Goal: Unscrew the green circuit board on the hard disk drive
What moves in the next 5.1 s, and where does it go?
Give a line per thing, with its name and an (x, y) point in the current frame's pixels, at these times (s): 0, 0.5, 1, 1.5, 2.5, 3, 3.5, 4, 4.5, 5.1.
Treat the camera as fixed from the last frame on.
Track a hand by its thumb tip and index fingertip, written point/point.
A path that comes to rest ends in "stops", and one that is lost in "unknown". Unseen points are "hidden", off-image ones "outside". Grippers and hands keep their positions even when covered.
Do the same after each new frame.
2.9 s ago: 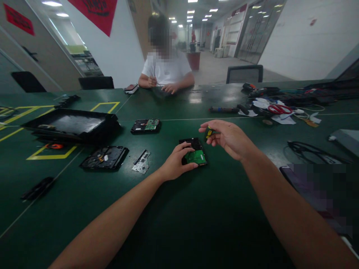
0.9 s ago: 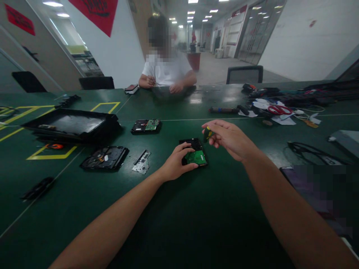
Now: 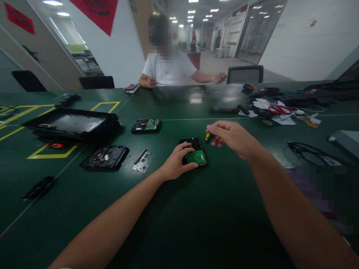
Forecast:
right hand: (206, 126)/(208, 133) (208, 124)/(203, 129) (209, 126)/(212, 134) (206, 127)/(209, 136) (204, 125)/(207, 131) (206, 127)/(210, 133) (205, 123)/(200, 131) (204, 125)/(202, 128) stops

